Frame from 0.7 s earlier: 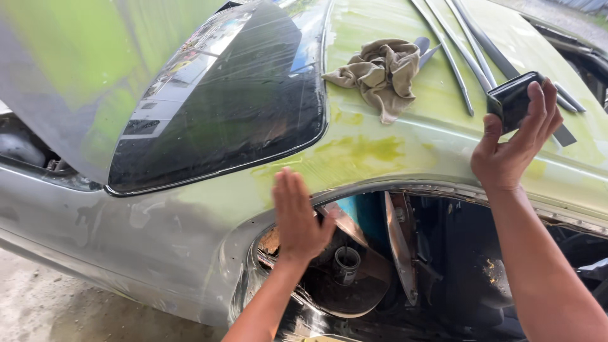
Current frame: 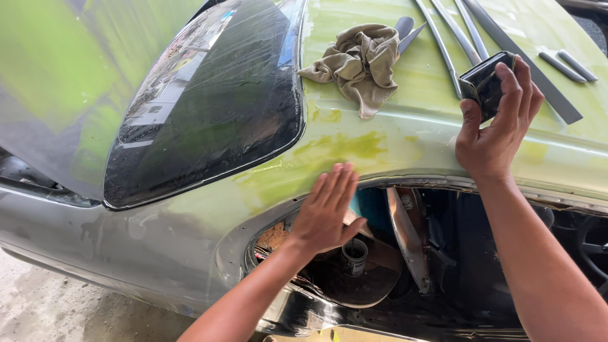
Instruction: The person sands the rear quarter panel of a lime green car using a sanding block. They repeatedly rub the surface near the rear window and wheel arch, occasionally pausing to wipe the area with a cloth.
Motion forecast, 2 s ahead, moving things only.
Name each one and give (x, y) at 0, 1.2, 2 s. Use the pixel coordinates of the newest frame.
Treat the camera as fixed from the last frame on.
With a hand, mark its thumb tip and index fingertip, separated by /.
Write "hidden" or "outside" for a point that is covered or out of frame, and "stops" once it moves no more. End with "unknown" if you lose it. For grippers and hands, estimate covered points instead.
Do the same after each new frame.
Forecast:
black sanding block: (487, 85) (486, 87) (340, 193)
left hand: (367, 218)/(355, 173) (318, 226)/(306, 190) (312, 194)/(312, 158)
right hand: (470, 97)/(498, 69) (468, 102)/(496, 72) (323, 195)/(340, 178)

